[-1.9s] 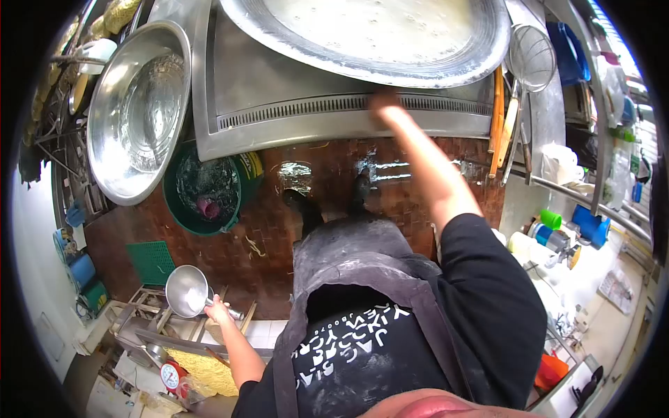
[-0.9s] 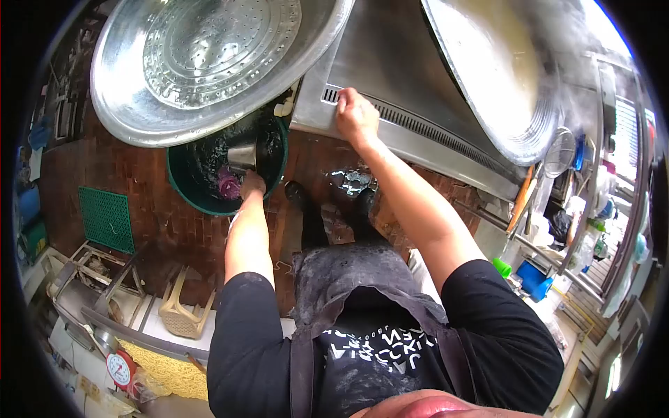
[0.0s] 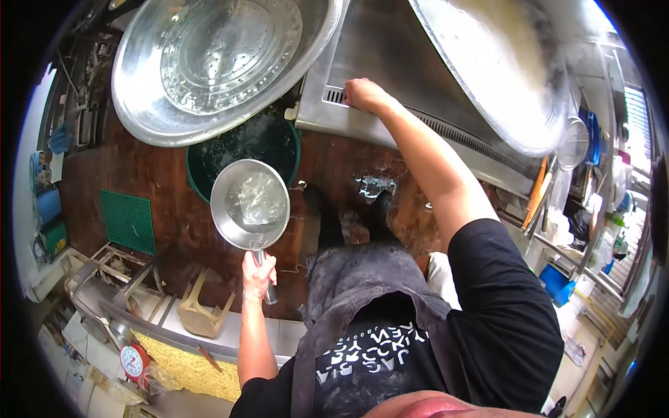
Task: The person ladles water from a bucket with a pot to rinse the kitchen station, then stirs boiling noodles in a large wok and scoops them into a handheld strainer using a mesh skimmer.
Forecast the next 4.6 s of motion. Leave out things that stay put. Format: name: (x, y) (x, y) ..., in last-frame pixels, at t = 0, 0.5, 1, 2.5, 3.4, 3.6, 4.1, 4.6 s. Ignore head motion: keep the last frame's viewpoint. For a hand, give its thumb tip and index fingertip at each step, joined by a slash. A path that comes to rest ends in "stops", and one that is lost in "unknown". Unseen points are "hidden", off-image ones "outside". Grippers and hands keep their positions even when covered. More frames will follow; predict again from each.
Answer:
steel ladle pot with handle: (250, 205) (269, 195) (284, 182) (331, 111) (324, 39) (196, 135) (238, 167) (265, 153)
left hand: (273, 257)/(266, 256) (292, 257)/(282, 253) (305, 248)/(295, 244) (345, 195)/(330, 191) (303, 133)/(293, 106) (240, 200)/(222, 190) (253, 191)/(248, 191) (265, 191)/(260, 180)
right hand: (347, 104)/(350, 99) (360, 104)/(355, 94) (355, 97)/(352, 93) (353, 90)/(351, 90) (447, 138)/(449, 130) (459, 149)/(465, 141) (319, 112)/(332, 107) (321, 110)/(333, 104)

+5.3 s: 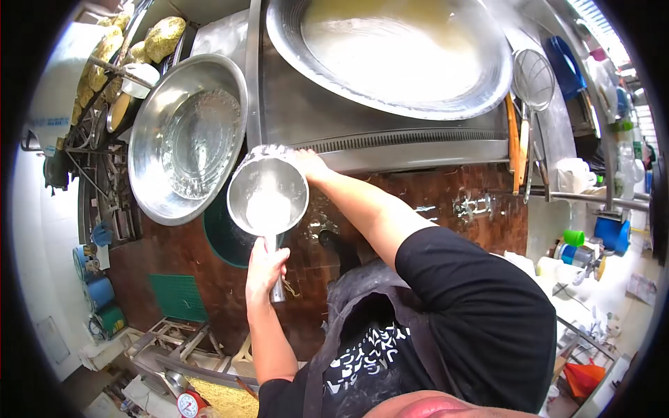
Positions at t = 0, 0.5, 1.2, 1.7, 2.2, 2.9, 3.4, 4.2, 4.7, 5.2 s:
steel ladle pot with handle: (268, 195) (355, 158) (349, 170) (333, 127) (345, 122) (542, 93) (556, 95) (541, 100) (549, 97) (544, 104)
long metal spatula: (542, 167) (542, 167) (542, 167) (540, 150) (538, 157) (590, 178) (561, 168) (514, 138) (513, 142) (511, 146)
left hand: (288, 249)/(277, 245) (361, 213)/(348, 206) (363, 212)/(353, 210) (351, 164)/(342, 165) (362, 166)/(350, 162) (532, 132)/(521, 124) (549, 121)/(538, 107) (531, 121)/(523, 117) (540, 123)/(533, 119) (536, 133)/(528, 122)
right hand: (291, 169)/(292, 159) (447, 147)/(451, 138) (528, 161)/(529, 159) (543, 170)/(549, 164) (542, 189)/(540, 187) (602, 223)/(603, 208) (571, 214)/(573, 193) (507, 161)/(509, 160) (512, 114)/(510, 113) (502, 163)/(504, 158)

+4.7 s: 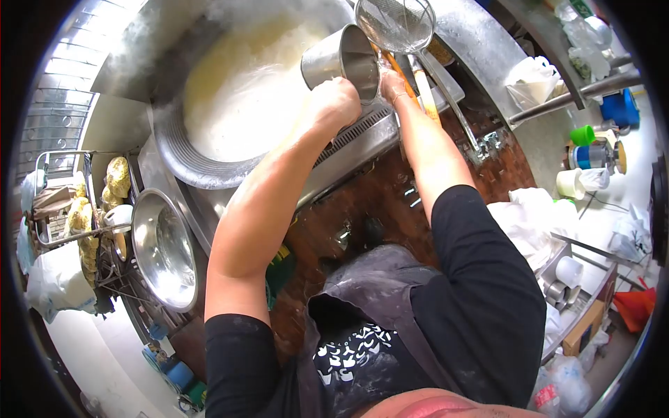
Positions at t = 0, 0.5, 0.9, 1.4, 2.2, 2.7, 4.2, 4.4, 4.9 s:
steel ladle pot with handle: (341, 63) (357, 68) (272, 102) (198, 256) (203, 251) stops
long metal spatula: (396, 112) (399, 117) (386, 131) (351, 156) (249, 136) (212, 105) (217, 98) (226, 120) (270, 145)
left hand: (343, 108)/(341, 105) (364, 112)/(354, 105) (284, 153)/(274, 145) (222, 281)/(223, 284) (225, 272)/(228, 274) (221, 268)/(225, 269) stops
right hand: (380, 82)/(380, 80) (397, 142)/(401, 133) (406, 164)/(405, 157) (417, 231)/(409, 187) (262, 140)/(264, 132) (229, 104)/(236, 107) (224, 96)/(232, 99) (255, 114)/(264, 103) (302, 147)/(302, 132)

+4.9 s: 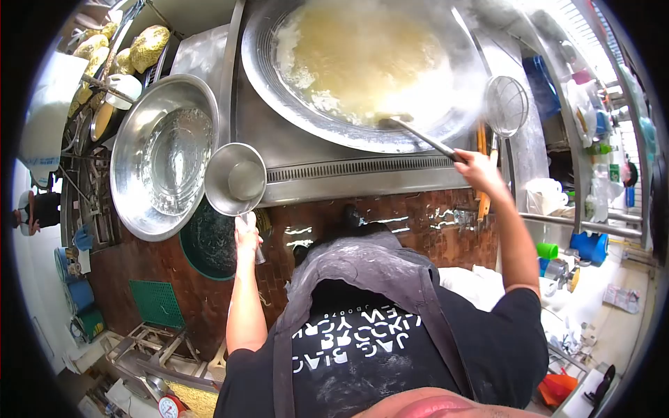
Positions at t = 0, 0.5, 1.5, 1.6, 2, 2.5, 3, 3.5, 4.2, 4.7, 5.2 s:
long metal spatula: (426, 139) (400, 73) (417, 103) (412, 88) (426, 72) (484, 140) (416, 70) (438, 52) (420, 138) (396, 78) (442, 92)
right hand: (458, 162)/(458, 150) (411, 77)/(416, 79) (432, 121)/(431, 114) (424, 101)/(423, 97) (445, 84)/(449, 92) (528, 174)/(526, 157) (427, 79)/(426, 80) (456, 64)/(456, 69) (458, 170)/(458, 154) (410, 86)/(412, 88) (486, 121)/(483, 115)

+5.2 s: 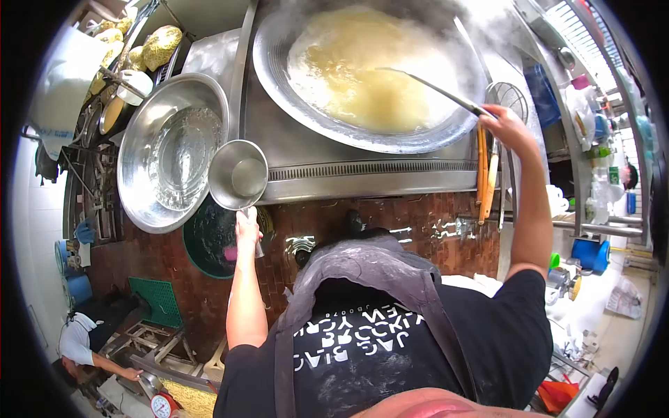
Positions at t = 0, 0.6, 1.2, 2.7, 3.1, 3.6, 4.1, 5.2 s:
long metal spatula: (441, 92) (386, 129) (373, 55) (367, 44) (453, 90) (443, 141) (380, 91) (471, 174)
right hand: (482, 118)/(481, 113) (416, 157)/(416, 145) (384, 59)/(393, 66) (371, 57)/(377, 64) (492, 122)/(488, 114) (485, 173)/(481, 158) (389, 102)/(392, 96) (465, 240)/(462, 232)

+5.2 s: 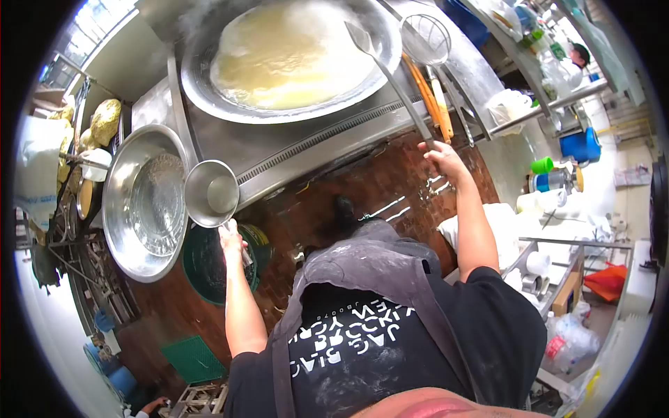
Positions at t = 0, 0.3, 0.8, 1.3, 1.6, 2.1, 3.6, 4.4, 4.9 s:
steel ladle pot with handle: (211, 193) (212, 192) (214, 195) (227, 164) (232, 148) (235, 153) (235, 153) (235, 153) (228, 162)
long metal spatula: (393, 84) (431, 106) (428, 75) stops
wire skimmer with metal handle: (424, 40) (424, 40) (424, 40) (420, 43) (426, 42) (433, 17) (421, 44) (427, 44) (427, 44)
mesh strainer with wooden handle: (435, 84) (435, 84) (435, 84) (435, 84) (435, 84) (435, 84) (508, 118) (409, 3) (359, 40)
left hand: (233, 219)/(227, 223) (231, 216)/(229, 221) (237, 208)/(237, 219) (255, 179)/(254, 191) (251, 157)/(253, 168) (442, 94)/(430, 88) (451, 127)/(443, 119) (373, 106)/(365, 95) (255, 197)/(239, 200)
right hand: (427, 150)/(422, 145) (444, 164)/(443, 159) (438, 118)/(443, 114) (457, 130)/(461, 128) (474, 126)/(476, 125) (439, 98)/(439, 93) (491, 174)/(497, 171) (428, 43)/(432, 36) (388, 67)/(390, 69)

